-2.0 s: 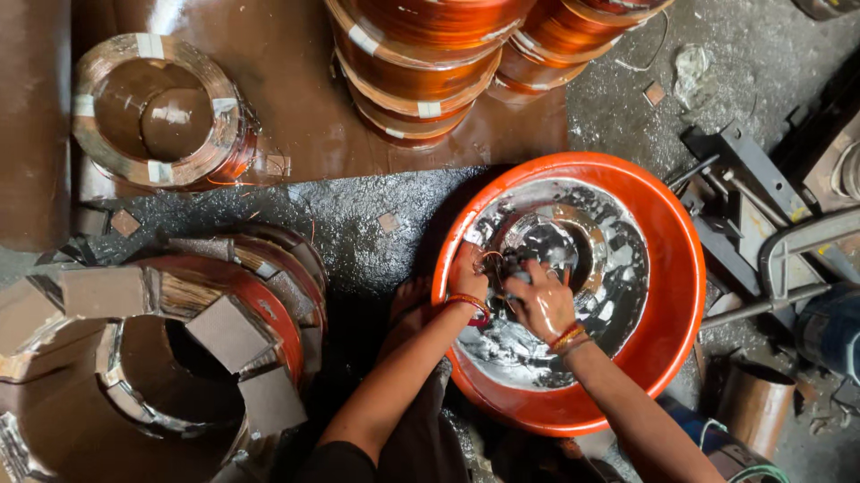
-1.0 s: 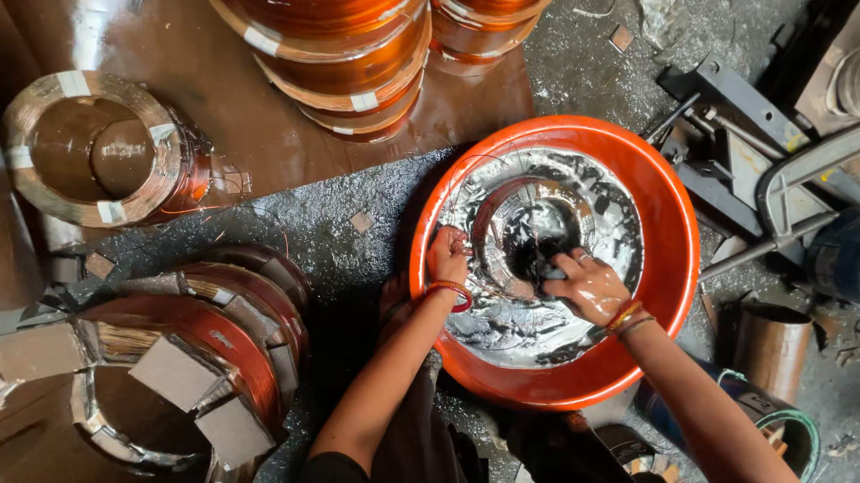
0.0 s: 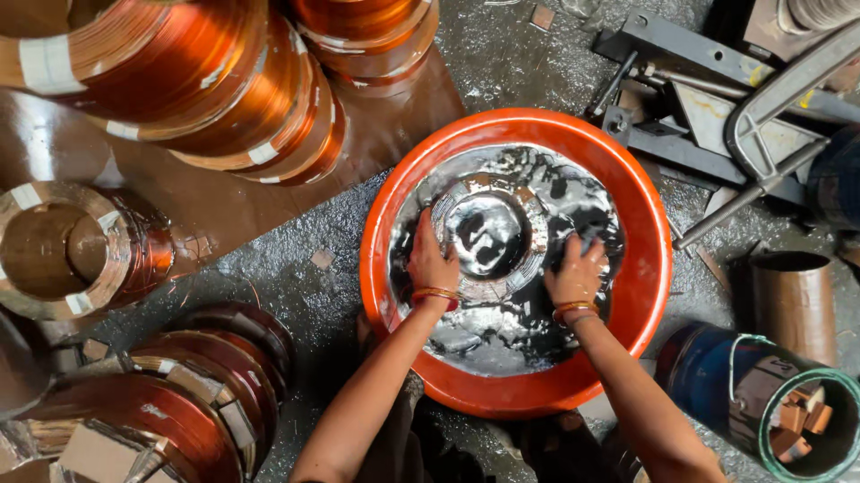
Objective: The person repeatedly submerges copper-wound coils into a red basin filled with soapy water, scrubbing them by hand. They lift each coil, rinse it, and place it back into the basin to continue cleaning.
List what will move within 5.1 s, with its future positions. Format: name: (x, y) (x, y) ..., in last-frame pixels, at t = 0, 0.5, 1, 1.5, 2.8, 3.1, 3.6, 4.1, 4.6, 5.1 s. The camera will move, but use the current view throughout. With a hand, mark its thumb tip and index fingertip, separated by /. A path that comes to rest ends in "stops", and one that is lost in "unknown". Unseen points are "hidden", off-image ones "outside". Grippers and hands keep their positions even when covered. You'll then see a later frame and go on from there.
copper wire coil: (489, 239) (491, 253) (484, 253) (481, 255) (488, 258) (486, 262) (494, 262) (492, 259) (470, 273) (487, 266)
dark scrubbing cloth: (571, 250) (550, 287) (542, 257) (544, 266) (548, 242) (466, 185) (476, 183) (549, 277) (562, 252) (536, 281)
left hand: (455, 243)/(423, 205) (468, 280)/(431, 253) (450, 261)/(427, 242) (448, 265)/(424, 241) (455, 265)/(431, 241) (451, 262)/(429, 240) (455, 265)/(434, 241) (455, 263)/(433, 238) (432, 258)/(418, 227) (450, 257)/(442, 227)
right hand: (552, 263)/(573, 232) (530, 285)/(572, 270) (528, 242)/(561, 227) (536, 242)/(562, 229) (533, 229)/(555, 210) (458, 213)/(468, 187) (466, 209)/(477, 180) (548, 249)/(573, 240) (547, 259)/(550, 236) (521, 284)/(557, 248)

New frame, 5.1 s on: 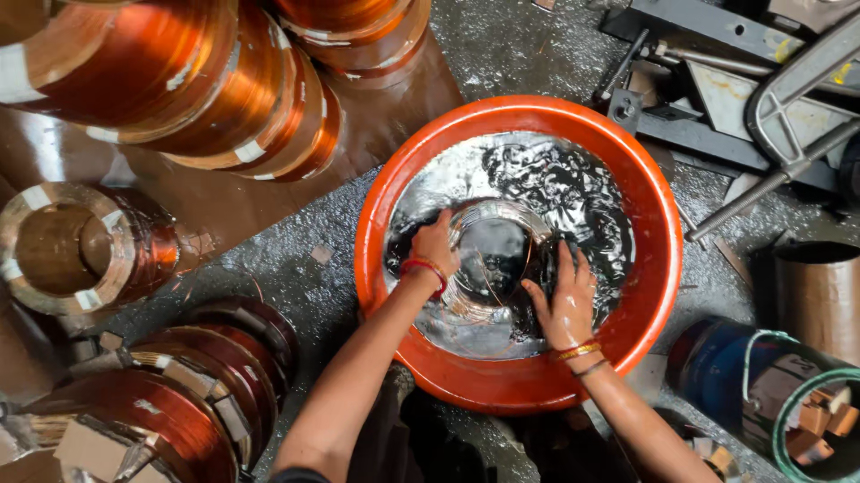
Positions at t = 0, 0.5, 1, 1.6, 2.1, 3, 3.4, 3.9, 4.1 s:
copper wire coil: (494, 258) (501, 255) (501, 253) (504, 252) (508, 268) (512, 273) (509, 270) (484, 284) (486, 254)
dark scrubbing cloth: (543, 274) (530, 218) (516, 169) (533, 181) (564, 292) (553, 251) (595, 276) (532, 209) (550, 265)
left hand: (457, 249)/(449, 219) (459, 236)/(455, 203) (459, 230)/(458, 207) (461, 235)/(463, 206) (475, 257)/(446, 228) (466, 247)/(461, 238) (463, 243)/(460, 233) (452, 242)/(448, 226) (458, 234)/(444, 217)
right hand: (528, 277)/(565, 240) (520, 237)/(539, 202) (513, 198)/(503, 187) (525, 225)/(521, 190) (544, 269)/(578, 260) (553, 252)/(565, 246) (555, 243)/(570, 229) (516, 225)/(530, 203) (546, 232)/(568, 242)

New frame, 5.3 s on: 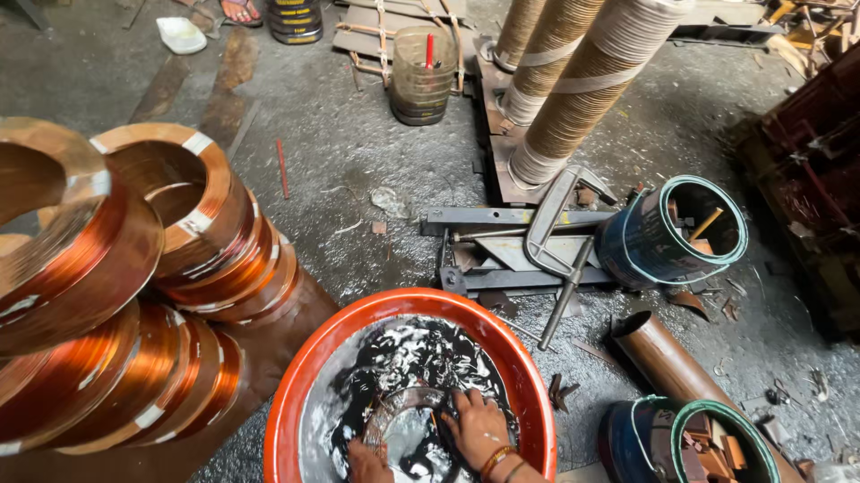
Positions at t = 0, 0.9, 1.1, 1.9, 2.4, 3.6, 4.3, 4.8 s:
copper wire coil: (419, 437) (421, 445) (422, 457) (427, 456) (427, 453) (432, 457) (435, 457) (443, 447)
dark scrubbing cloth: (454, 419) (433, 387) (469, 437) (447, 393) (401, 392) (460, 364) (453, 456) (383, 456)
left hand: (383, 428)/(365, 423) (374, 435)/(369, 429) (376, 438)/(369, 435) (382, 444)/(369, 441) (387, 440)/(371, 438) (392, 449)/(372, 449) (384, 454)/(369, 442) (370, 457)/(379, 453)
right hand: (446, 417)/(455, 392) (425, 386)/(436, 376) (452, 409)/(468, 395) (433, 402)/(445, 385) (392, 413)/(403, 392) (453, 377)/(457, 357) outside/(444, 477) outside

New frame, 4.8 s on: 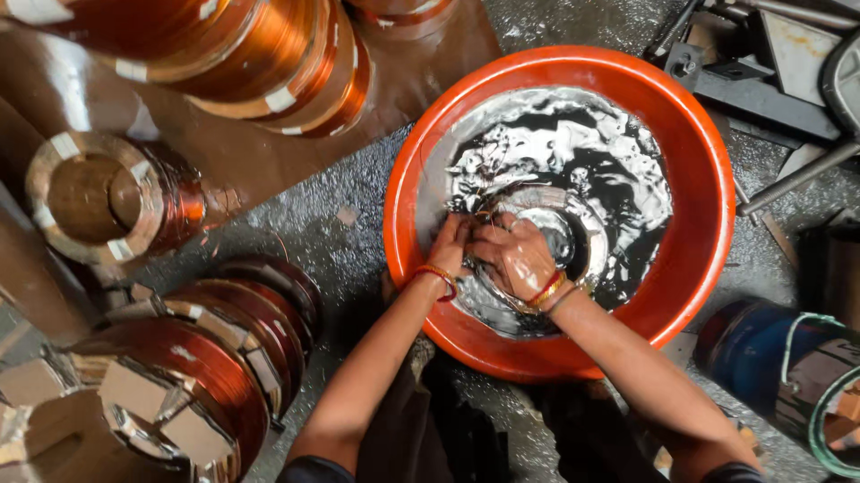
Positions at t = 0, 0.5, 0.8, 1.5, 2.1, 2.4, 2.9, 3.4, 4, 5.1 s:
copper wire coil: (540, 247) (549, 255) (552, 261) (555, 257) (549, 265) (545, 259) (538, 262) (535, 272) (526, 255) (517, 241)
dark scrubbing cloth: (484, 231) (520, 265) (532, 282) (500, 256) (515, 275) (523, 196) (540, 237) (558, 239) (581, 241) (616, 241)
left hand: (466, 224)/(474, 224) (481, 225)/(478, 223) (486, 230)/(479, 219) (479, 235)/(481, 223) (474, 242)/(471, 233) (471, 239)/(472, 222) (482, 233)/(475, 229) (495, 266)/(463, 246) (488, 255)/(464, 235) (521, 312)/(515, 252)
right hand: (490, 271)/(475, 260) (514, 307)/(495, 297) (528, 320)/(514, 311) (504, 298)/(490, 285) (505, 319)/(489, 307) (504, 217)/(503, 202) (531, 206)/(541, 201) (582, 183)/(572, 151) (565, 254)/(606, 206) (632, 242)/(646, 224)

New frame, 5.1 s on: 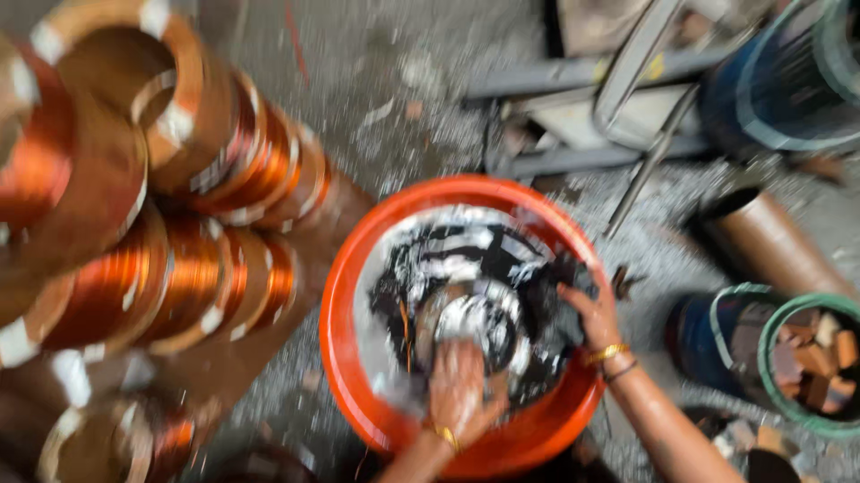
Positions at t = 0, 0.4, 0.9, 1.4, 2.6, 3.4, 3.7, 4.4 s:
copper wire coil: (470, 335) (466, 328) (470, 332) (436, 323) (455, 313) (445, 311) (466, 311) (455, 323)
dark scrubbing cloth: (554, 298) (584, 289) (575, 314) (464, 376) hidden hidden hidden (484, 373)
left hand: (504, 399)/(473, 345) (488, 384)/(489, 355) (440, 333)/(447, 327) (386, 298)/(405, 297) (422, 273)/(425, 305) (409, 274)/(411, 304) (452, 330)/(442, 307) (453, 289)/(446, 302)
right hand: (564, 294)/(570, 273) (606, 284)/(594, 277) (586, 297)/(581, 284) (435, 356)/(433, 344) (449, 332)/(436, 324) (458, 336)/(431, 315) (468, 286)/(450, 286) (451, 313)/(432, 316)

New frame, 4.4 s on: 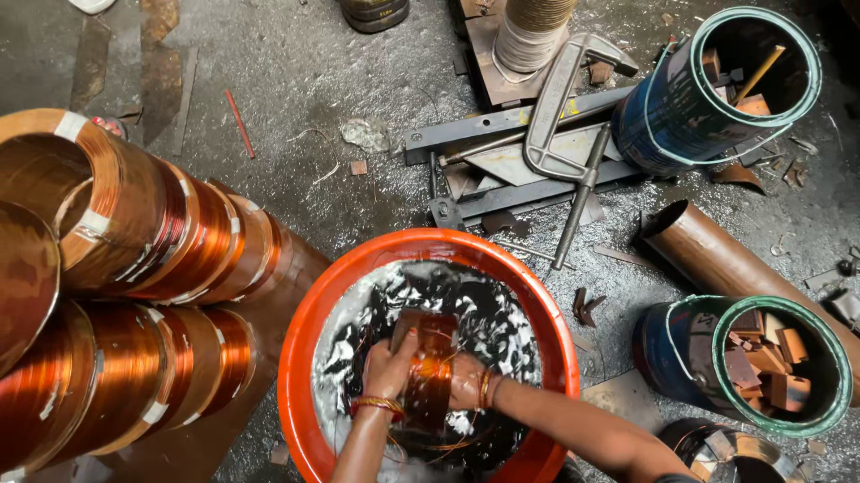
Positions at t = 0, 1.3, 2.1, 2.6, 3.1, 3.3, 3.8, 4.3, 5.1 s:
copper wire coil: (427, 370) (406, 375) (436, 375) (439, 368) (432, 367) (438, 369) (427, 386) (414, 420) (408, 402)
dark scrubbing cloth: (464, 419) hidden (444, 370) (428, 337) (489, 341) (514, 280) (454, 405) (417, 388) (470, 353)
left hand: (419, 335)/(416, 349) (376, 326)/(371, 358) (387, 338)/(403, 370) (389, 336)/(408, 356) (389, 343)/(398, 367) (407, 389)/(403, 390) (366, 382)/(401, 394) (356, 402)/(376, 415) (356, 404)/(366, 408)
right hand: (423, 360)/(404, 366) (411, 373)/(400, 369) (460, 385)/(439, 362) (424, 347)/(408, 318) (476, 312)/(467, 305) (513, 261)/(504, 257) (416, 478)/(392, 438) (412, 430)/(393, 386) (450, 324)/(441, 326)

